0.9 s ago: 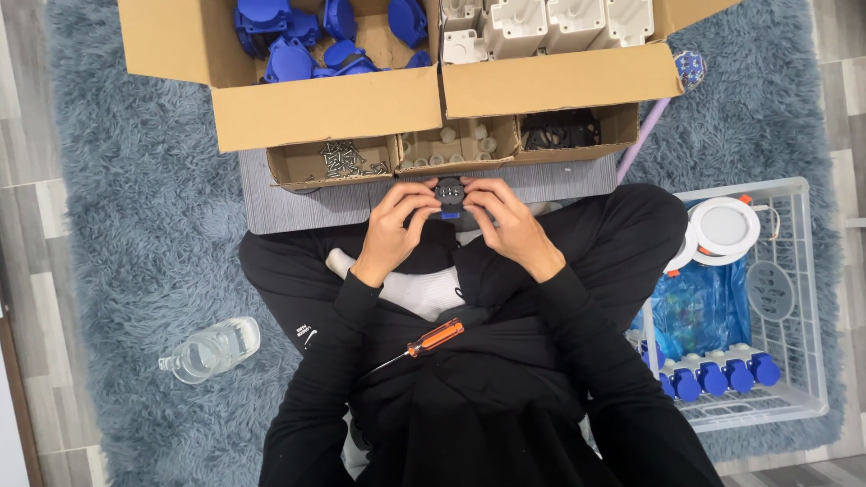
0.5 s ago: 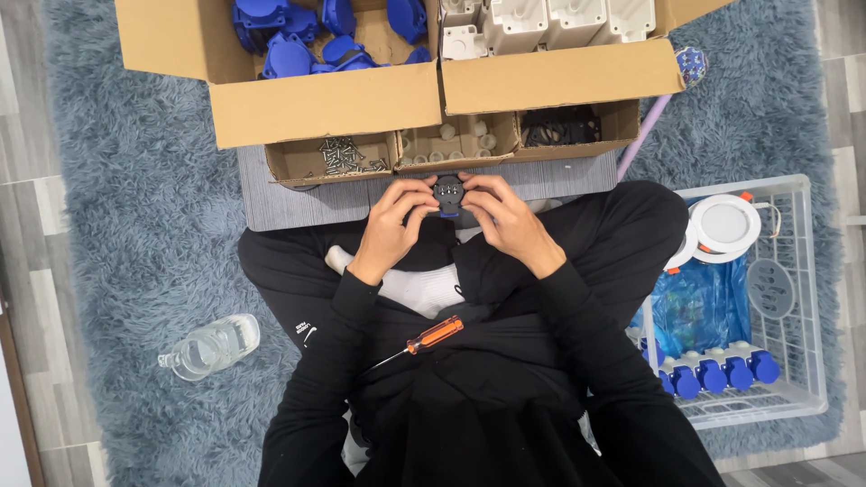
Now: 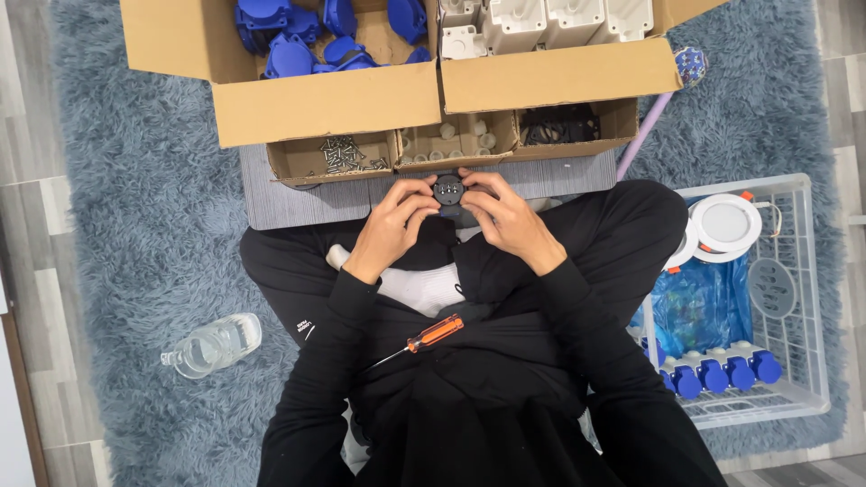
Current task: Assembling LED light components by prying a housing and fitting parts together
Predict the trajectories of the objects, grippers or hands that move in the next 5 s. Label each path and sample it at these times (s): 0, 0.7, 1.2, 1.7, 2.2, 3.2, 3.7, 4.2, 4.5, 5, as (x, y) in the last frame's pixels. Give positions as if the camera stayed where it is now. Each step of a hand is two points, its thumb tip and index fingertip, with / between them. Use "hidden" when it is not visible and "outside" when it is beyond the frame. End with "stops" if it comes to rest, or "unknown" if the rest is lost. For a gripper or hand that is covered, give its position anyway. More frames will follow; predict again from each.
blue socket cover with black back: (449, 192) (448, 191) (448, 191) (443, 190) (403, 222) (420, 258) (442, 273) (439, 273) (444, 270) (427, 281)
white plastic housing box: (517, 23) (517, 23) (517, 23) (517, 23) outside (457, 276) (458, 297) (461, 289) (467, 286) (451, 299)
left hand: (434, 205)/(438, 206) (458, 217)/(425, 173) (456, 216)/(423, 170) (454, 216)/(421, 169) (423, 242)/(381, 200) (431, 292)/(414, 229) (447, 310)/(443, 260) (446, 310)/(438, 259) (453, 305)/(443, 258) (434, 301)/(425, 249)
right hand: (466, 200)/(456, 197) (467, 200)/(459, 197) (467, 203)/(460, 199) (499, 66)/(511, 61) (489, 17)/(502, 13) (458, 288)/(459, 230) (453, 306)/(448, 244) (460, 298)/(452, 243) (463, 293)/(456, 241) (448, 307)/(438, 255)

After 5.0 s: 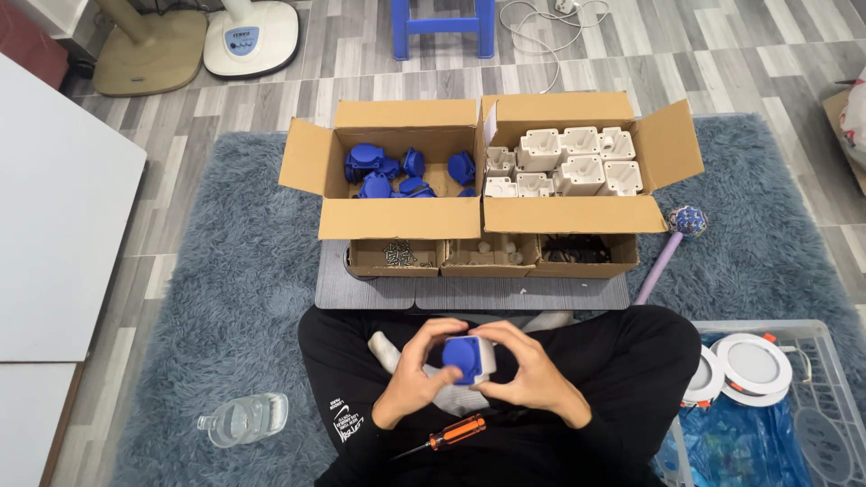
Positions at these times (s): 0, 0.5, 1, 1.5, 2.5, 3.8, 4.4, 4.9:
blue socket cover with black back: (461, 358) (429, 361) (425, 354) (425, 353) (424, 348) (431, 356) (462, 376) (466, 398)
white plastic housing box: (483, 357) (454, 353) (447, 342) (439, 336) (436, 330) (442, 340) (455, 353) (464, 372)
left hand: (466, 375)/(462, 329) (439, 353)/(446, 318) (446, 362)/(444, 323) (443, 358)/(436, 319) (434, 358)/(430, 312) (441, 358)/(438, 321) (483, 382)/(450, 331) (478, 396)/(472, 358)
right hand: (477, 388)/(472, 335) (460, 364)/(454, 301) (462, 249)/(471, 245) (462, 246)/(469, 251) (467, 252)/(469, 237) (469, 358)/(462, 347) (478, 340)/(476, 352) (474, 336)/(464, 372)

